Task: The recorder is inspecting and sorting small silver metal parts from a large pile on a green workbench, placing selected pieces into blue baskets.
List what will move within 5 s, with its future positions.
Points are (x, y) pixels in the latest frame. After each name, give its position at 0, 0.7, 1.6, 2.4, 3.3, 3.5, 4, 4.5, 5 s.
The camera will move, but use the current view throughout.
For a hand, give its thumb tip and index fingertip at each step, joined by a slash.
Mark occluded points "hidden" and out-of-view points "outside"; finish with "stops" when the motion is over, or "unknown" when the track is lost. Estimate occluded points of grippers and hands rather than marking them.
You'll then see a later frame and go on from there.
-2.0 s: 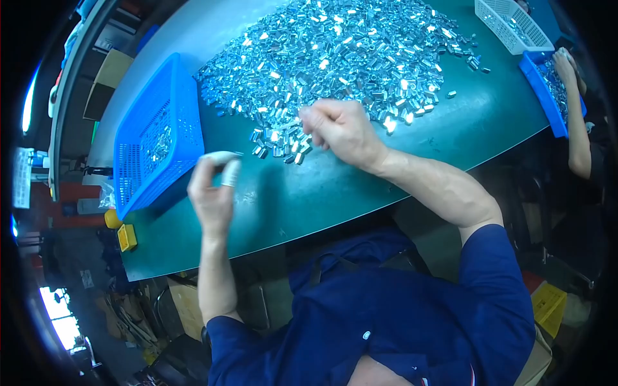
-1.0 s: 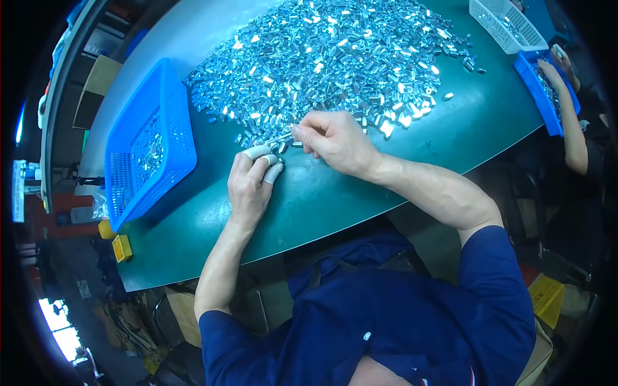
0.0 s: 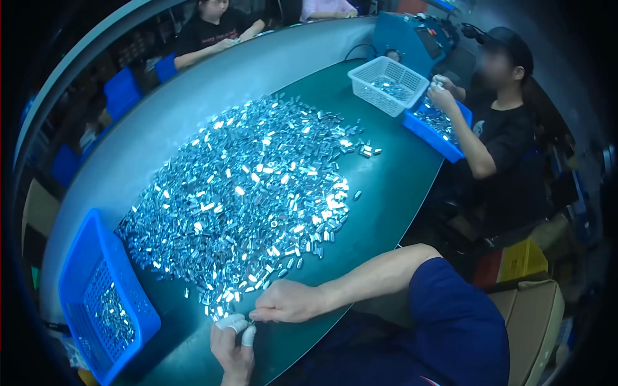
thin metal rod tool: (251, 319) hidden (241, 305) (248, 315) (235, 306) (238, 304) (233, 314) (232, 312) hidden
small silver metal part: hidden hidden (230, 315) (246, 319) hidden hidden hidden hidden hidden
small silver metal part: hidden hidden hidden hidden hidden (213, 313) (224, 323) (226, 319) (235, 320)
left hand: (256, 328)/(246, 325) (214, 325)/(209, 325) (238, 324)/(231, 318) (246, 324)/(238, 323) (207, 326)/(202, 315) (214, 322)/(209, 315) (226, 328)/(221, 327) (229, 321)/(225, 317) (237, 321)/(234, 317)
right hand: (253, 316)/(271, 315) (247, 299)/(246, 295) (250, 297)/(249, 294) (249, 315)/(263, 312) (244, 297)/(256, 304) (248, 296)/(255, 300) (241, 309)/(246, 305) (241, 309)/(245, 305) (242, 317)/(252, 311)

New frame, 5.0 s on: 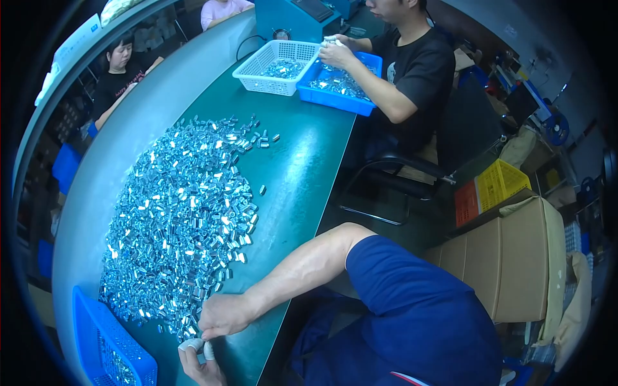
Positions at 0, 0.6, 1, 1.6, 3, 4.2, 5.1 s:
thin metal rod tool: hidden hidden hidden (194, 335) (208, 336) (213, 330) (199, 328)
small silver metal part: hidden hidden hidden (192, 345) (209, 337) (215, 333) hidden
left hand: (207, 343)/(201, 340) (205, 344)/(200, 345) (152, 367)/(148, 368) (195, 353)/(187, 345) (214, 341)/(205, 341) (219, 338)/(212, 333) (129, 362)/(118, 359)
right hand: (207, 338)/(218, 330) (208, 341)/(212, 334) (194, 324)/(194, 322) (201, 328)/(199, 326) (210, 334)/(210, 324) (215, 326)/(212, 325) (196, 316)/(214, 316)

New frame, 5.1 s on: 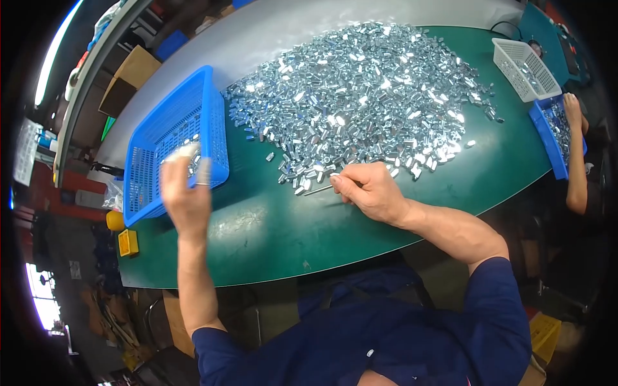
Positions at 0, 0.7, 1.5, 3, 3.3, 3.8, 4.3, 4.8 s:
thin metal rod tool: (321, 189) (317, 191) (320, 189) (317, 188) (321, 194) (318, 173) (316, 181) (317, 194)
small silver metal part: (270, 156) (287, 172) (314, 190) (300, 191) (314, 198) hidden hidden hidden
left hand: (206, 158)/(197, 147) (280, 176)/(282, 162) (313, 197)/(309, 187) (297, 199)/(294, 189) (310, 204)/(308, 195) (212, 171)/(206, 162) (274, 172)/(275, 163) (272, 178)/(271, 168)
right hand: (334, 178)/(344, 193) (333, 184)/(334, 186) (328, 185)/(337, 197) (329, 183)/(334, 185) (327, 183)/(337, 200) (335, 167)/(337, 186) (328, 176)/(335, 191) (326, 184)/(330, 190)

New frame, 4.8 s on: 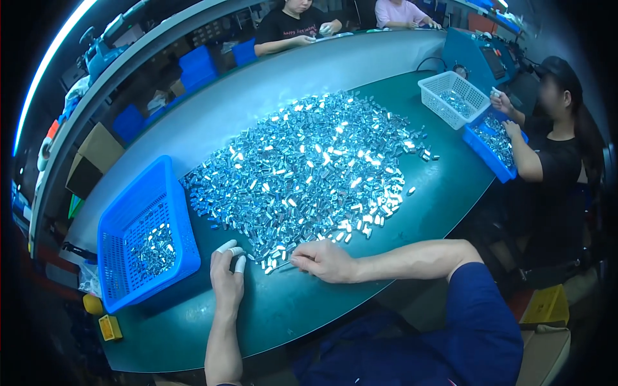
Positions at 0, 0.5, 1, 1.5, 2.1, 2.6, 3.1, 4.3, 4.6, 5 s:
thin metal rod tool: (287, 268) (280, 258) (283, 260) (283, 264) (282, 270) (281, 247) (280, 256) (280, 261) (279, 270) (282, 273)
small silver metal part: (243, 254) (270, 267) (275, 267) (276, 271) (276, 274) hidden hidden hidden hidden hidden
left hand: (243, 259)/(241, 251) (268, 274)/(264, 265) (273, 274)/(270, 265) (275, 276)/(271, 269) (273, 278)/(270, 270) (197, 251)/(193, 239) (251, 270)/(246, 263) (268, 276)/(263, 267) (271, 281)/(267, 274) (275, 281)/(270, 275)
right hand: (293, 259)/(298, 263) (291, 249)/(287, 250) (292, 252)/(287, 251) (289, 260)/(294, 262) (292, 267)/(294, 266) (293, 240)/(299, 247) (288, 251)/(295, 254) (292, 255)/(294, 254) (288, 267)/(294, 267) (284, 279)/(294, 274)

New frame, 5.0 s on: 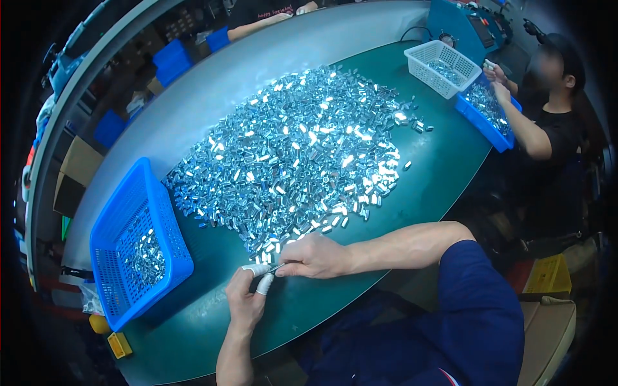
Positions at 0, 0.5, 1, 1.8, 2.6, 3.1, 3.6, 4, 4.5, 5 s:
thin metal rod tool: (277, 268) (271, 270) (269, 251) (269, 252) (275, 251) (269, 255) (269, 262) (261, 245) (262, 249) (266, 261)
small silver metal part: hidden hidden hidden (245, 253) (266, 259) (253, 257) (261, 259) (158, 255) hidden hidden
left hand: (272, 277)/(265, 271) (262, 277)/(257, 272) (209, 260)/(199, 249) (241, 258)/(238, 246) (259, 264)/(254, 256) (254, 263)/(246, 250) (263, 267)/(252, 250) (171, 259)/(159, 251) (250, 264)/(245, 255) (244, 272)/(240, 263)
right hand: (280, 274)/(290, 267) (281, 267)/(291, 264) (283, 243)/(292, 249) (279, 246)/(289, 249) (282, 240)/(283, 240) (279, 252)/(281, 249) (279, 264)/(293, 263) (279, 249)/(286, 251) (278, 249)/(285, 252) (279, 256)/(284, 254)

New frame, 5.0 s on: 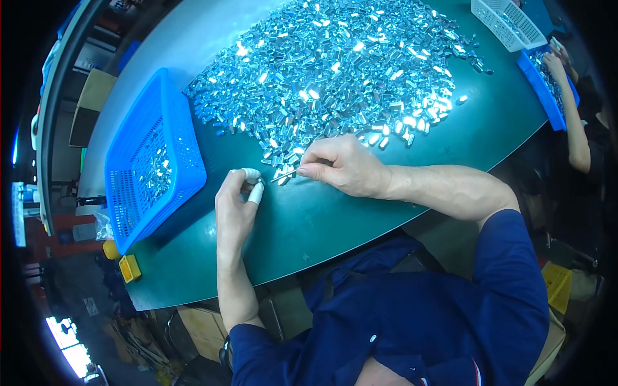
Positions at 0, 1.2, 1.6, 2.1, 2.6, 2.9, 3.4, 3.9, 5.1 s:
small silver metal part: (260, 180) (289, 178) (268, 175) hidden hidden hidden hidden hidden hidden
small silver metal part: hidden hidden hidden hidden (266, 169) (277, 173) (290, 176) hidden hidden
left hand: (261, 187)/(257, 176) (288, 186)/(285, 174) (261, 182)/(256, 174) (252, 173)/(250, 158) (262, 177)/(259, 166) (276, 182)/(271, 170) (290, 185)/(283, 177) (172, 168)/(159, 157) (279, 175)/(272, 167)
right hand: (302, 170)/(308, 168) (302, 174)/(305, 172) (303, 163)/(314, 176) (302, 155)/(314, 170) (301, 157)/(313, 166) (301, 163)/(309, 164) (300, 178)/(315, 181) (303, 159)/(313, 170) (302, 161)/(305, 160)

